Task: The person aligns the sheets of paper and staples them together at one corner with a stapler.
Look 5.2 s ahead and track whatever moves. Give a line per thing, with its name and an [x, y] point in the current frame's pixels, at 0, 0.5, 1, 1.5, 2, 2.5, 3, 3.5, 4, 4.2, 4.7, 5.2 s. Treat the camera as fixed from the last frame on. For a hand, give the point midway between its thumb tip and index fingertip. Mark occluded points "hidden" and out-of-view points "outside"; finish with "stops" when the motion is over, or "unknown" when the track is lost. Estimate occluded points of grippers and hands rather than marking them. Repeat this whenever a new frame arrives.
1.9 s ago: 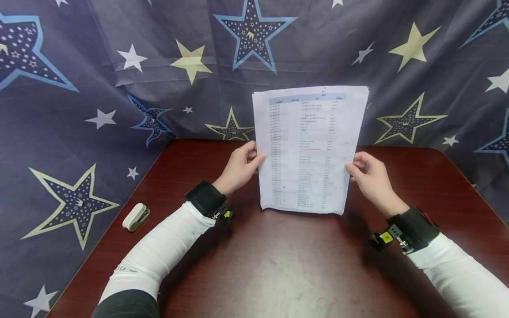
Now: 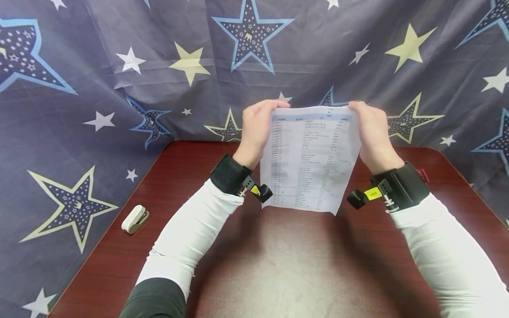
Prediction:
stack of printed paper sheets: [308, 160] [307, 160] [309, 155] [312, 168] [311, 192] [313, 198] [316, 201] [316, 202] [317, 204] [318, 203] [317, 203] [321, 205]
small white stapler: [135, 219] [135, 219] [135, 219] [135, 219] [135, 219] [135, 219] [137, 216] [138, 214] [143, 212] [154, 209] [203, 193] [240, 186]
left hand: [273, 105] [275, 142] [276, 162] [285, 168] [280, 196] [227, 198] [164, 193] [136, 212] [133, 214] [145, 208] [196, 191] [232, 187]
right hand: [332, 106] [320, 141] [316, 159] [321, 162] [321, 180] [325, 185] stops

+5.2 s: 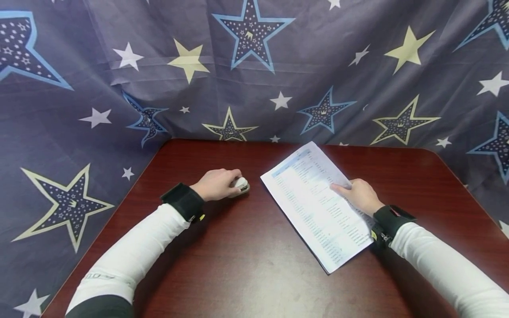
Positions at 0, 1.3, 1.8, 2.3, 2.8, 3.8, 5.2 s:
small white stapler: [239, 185] [259, 184] [259, 184] [259, 183] [257, 187] hidden hidden
left hand: [231, 187] [251, 186] [252, 186] [252, 183] [268, 162] [268, 164] unknown

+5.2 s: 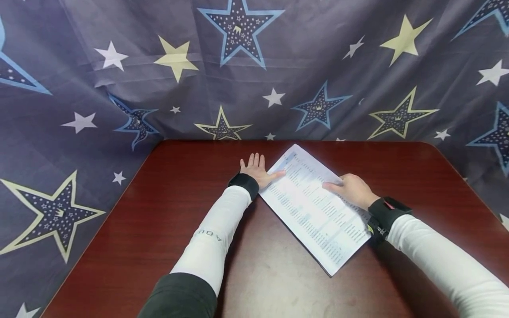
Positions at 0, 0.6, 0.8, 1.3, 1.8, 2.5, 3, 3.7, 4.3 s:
small white stapler: hidden hidden hidden hidden hidden [248, 186] [252, 184] [235, 179] hidden

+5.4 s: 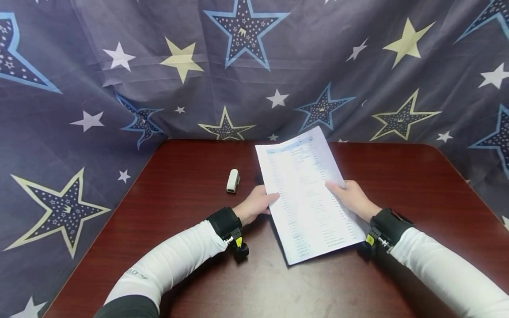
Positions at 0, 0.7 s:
right hand: [317, 184] [313, 196]

